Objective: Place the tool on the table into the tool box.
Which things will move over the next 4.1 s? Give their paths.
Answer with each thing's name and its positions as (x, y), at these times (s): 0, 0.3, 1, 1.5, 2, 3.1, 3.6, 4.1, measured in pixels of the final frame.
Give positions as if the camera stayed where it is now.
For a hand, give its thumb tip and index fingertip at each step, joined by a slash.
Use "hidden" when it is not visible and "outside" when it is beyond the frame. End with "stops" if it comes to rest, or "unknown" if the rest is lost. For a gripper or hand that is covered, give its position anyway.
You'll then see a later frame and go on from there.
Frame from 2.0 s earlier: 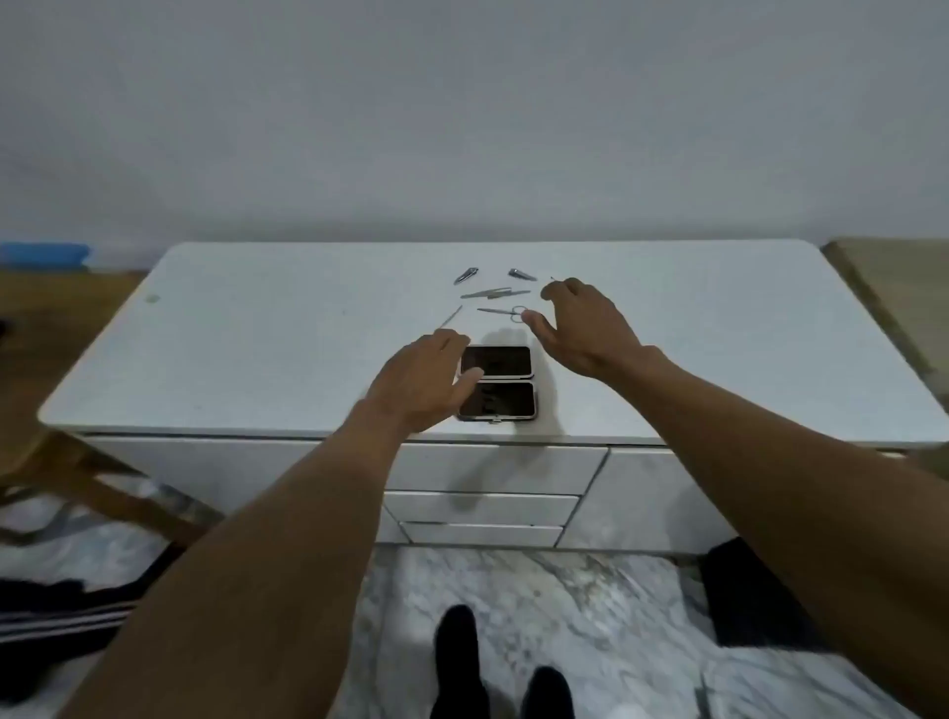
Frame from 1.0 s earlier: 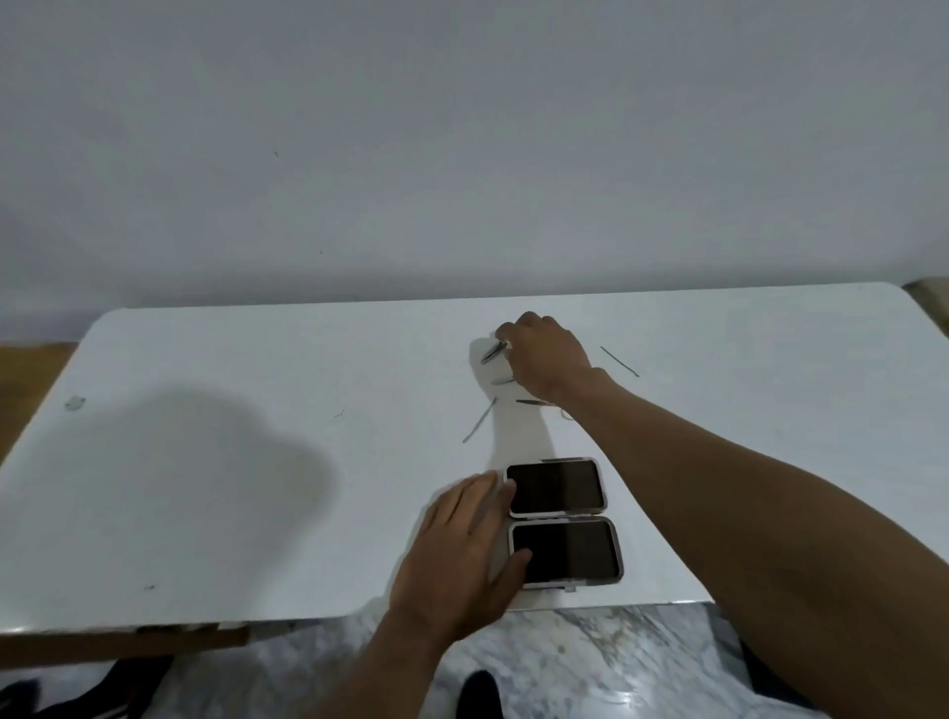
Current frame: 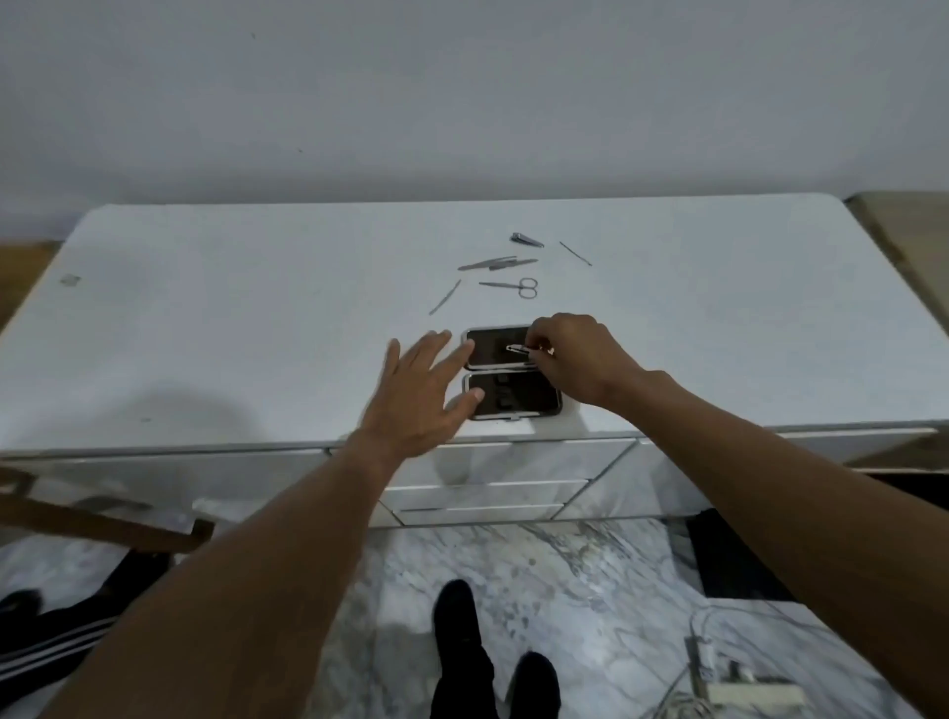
silver nail clipper: (523, 350) (539, 394) (516, 407) (501, 404) stops
silver nail clipper: (526, 240) (526, 240) (526, 240) (526, 240) (526, 240) (530, 292) (533, 381) (522, 382)
right hand: (535, 347)/(531, 346) (562, 389)/(552, 389) (535, 398)/(522, 398) (524, 397)/(511, 399) (519, 298)/(521, 300) (523, 280)/(535, 280) (535, 380)/(544, 375) (526, 378)/(528, 378)

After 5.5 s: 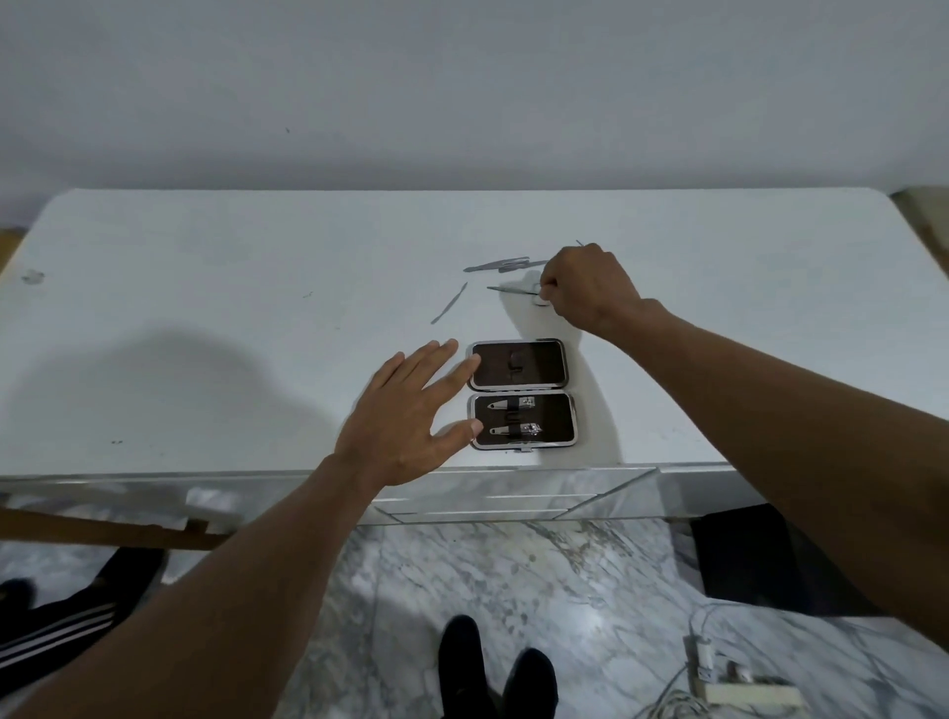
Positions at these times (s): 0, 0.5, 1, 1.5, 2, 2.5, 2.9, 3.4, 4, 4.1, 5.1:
small manicure scissors: (525, 292) (521, 296) (548, 374) (566, 414) (556, 413) (521, 417) stops
long metal nail file: (497, 264) (497, 264) (497, 264) (497, 264) (497, 264) (497, 264) (497, 264) (497, 264) (497, 264) (497, 264) (544, 314)
right hand: (549, 290)/(552, 297) (550, 292)/(552, 299) (586, 368)/(595, 376) (605, 401)/(613, 407) (585, 398)/(592, 398) (553, 400)/(557, 402) (548, 402)/(554, 411) (559, 399)/(572, 408) (529, 281)/(528, 278) (526, 265)/(521, 260) (534, 322)/(534, 316)

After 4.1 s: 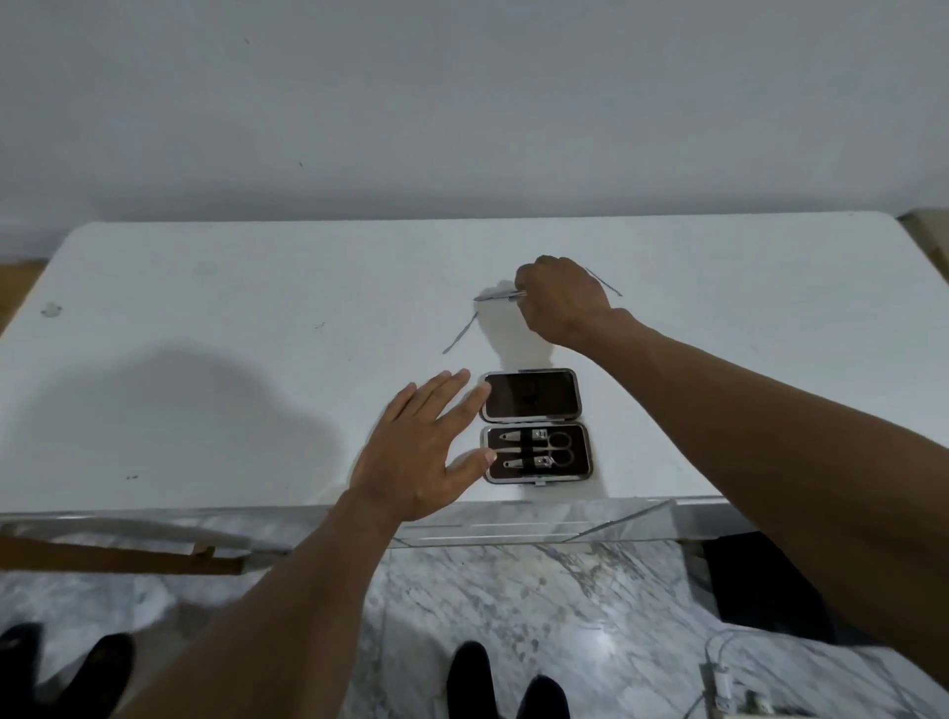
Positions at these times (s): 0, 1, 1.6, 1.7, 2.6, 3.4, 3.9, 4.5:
long metal nail file: (503, 295) (556, 345) (563, 391) (563, 393) (534, 395) stops
flat metal tweezers: (534, 296) (534, 296) (534, 296) (534, 296) (534, 296) (519, 290) (518, 290) (541, 346)
right hand: (537, 295)/(531, 289) (546, 353)/(545, 347) (583, 393)/(576, 384) (585, 391)/(572, 386) (556, 395)/(542, 390) (539, 289)/(532, 278) (538, 285)/(536, 268) (549, 353)/(550, 353)

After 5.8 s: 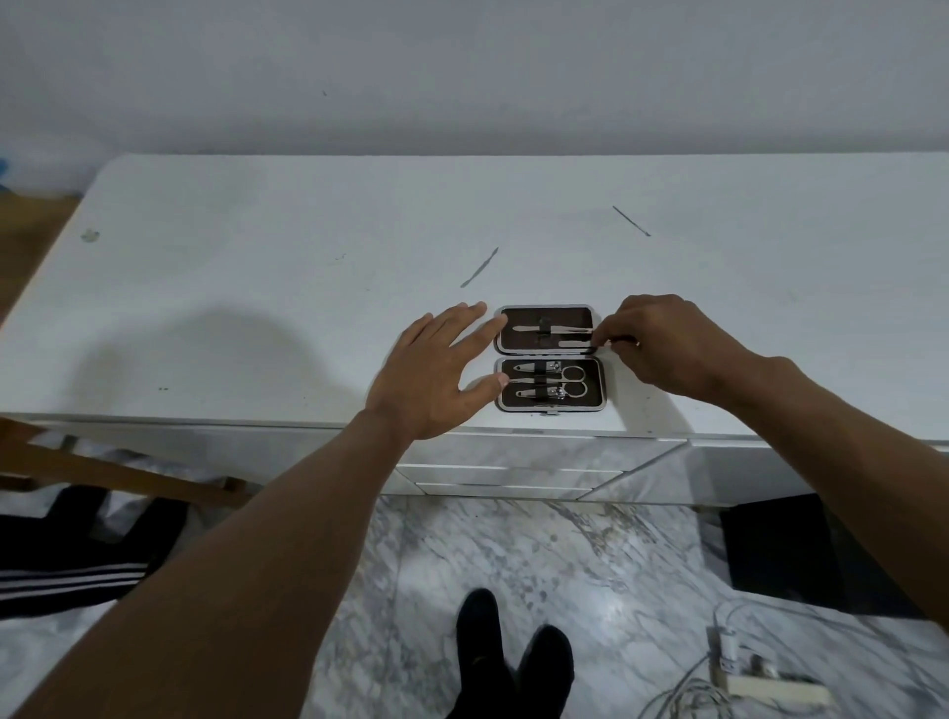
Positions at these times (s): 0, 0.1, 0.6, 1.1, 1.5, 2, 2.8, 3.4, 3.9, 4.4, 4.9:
flat metal tweezers: (580, 344) (576, 342) (568, 339) (568, 338) (567, 337) (569, 337) (539, 340) stops
right hand: (619, 337)/(592, 341) (613, 335)/(590, 338) (600, 332)/(573, 334) (602, 327)/(579, 331) (613, 329)/(589, 329) (620, 328)/(592, 326) (589, 332)/(569, 333) (583, 321)/(579, 320) (585, 318)/(575, 315) (555, 298)/(551, 297) (498, 254)/(491, 251)

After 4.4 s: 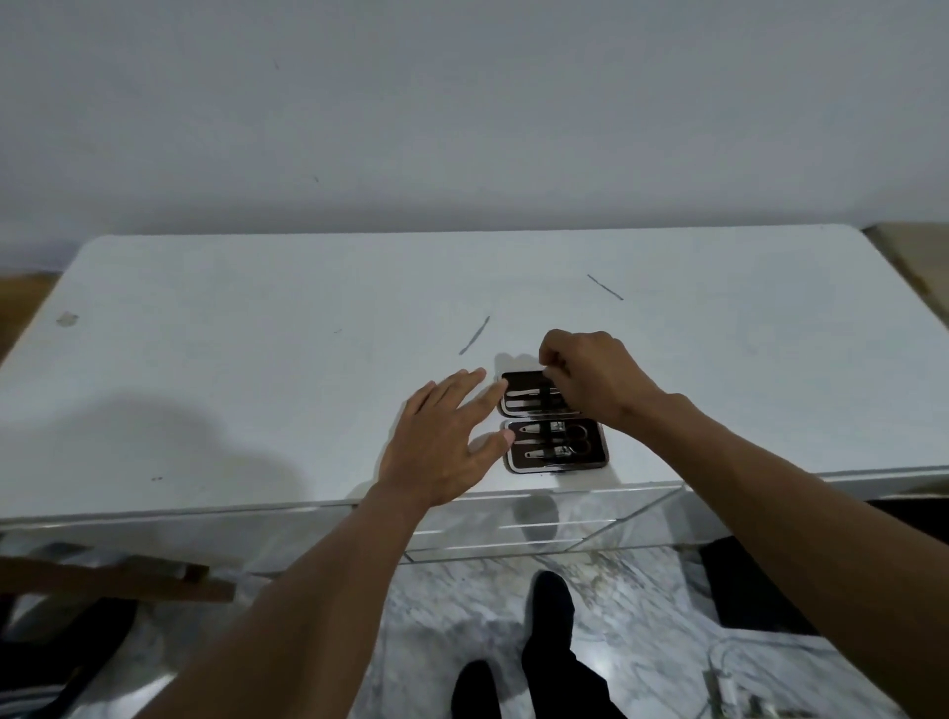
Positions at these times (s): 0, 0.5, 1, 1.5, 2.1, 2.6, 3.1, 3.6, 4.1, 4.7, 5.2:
slim metal cuticle pusher: (474, 336) (475, 338) (483, 332) (557, 360) (572, 383) (571, 382) (567, 379) (579, 375) (543, 382) stops
right hand: (553, 362)/(548, 361) (493, 322)/(484, 319) (501, 325)/(501, 321) (577, 355)/(576, 362) (603, 376)/(598, 385) (606, 371)/(593, 379) (598, 368)/(590, 377) (621, 369)/(611, 379) (581, 372)/(563, 375) (576, 370)/(559, 376) (621, 312)/(617, 325)

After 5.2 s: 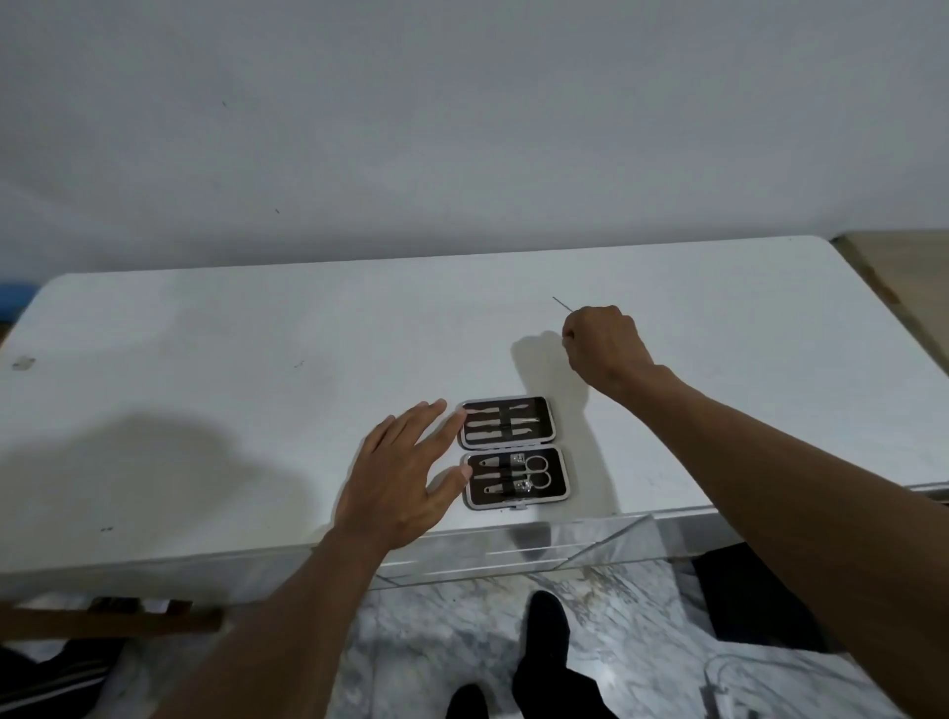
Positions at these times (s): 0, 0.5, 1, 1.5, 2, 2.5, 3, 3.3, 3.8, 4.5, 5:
thin metal ear pick: (566, 307) (568, 306) (565, 309) (541, 353) (549, 424) (536, 415) (532, 412) (525, 412) (503, 415) stops
right hand: (582, 338)/(578, 351) (600, 309)/(590, 304) (578, 316)/(583, 310) (560, 367)/(567, 382) (572, 418)/(554, 417) (569, 405)/(548, 406) (564, 403)/(540, 403) (555, 401)/(535, 407) (535, 405)/(515, 407) (523, 402)/(506, 404) (543, 404)/(525, 406)

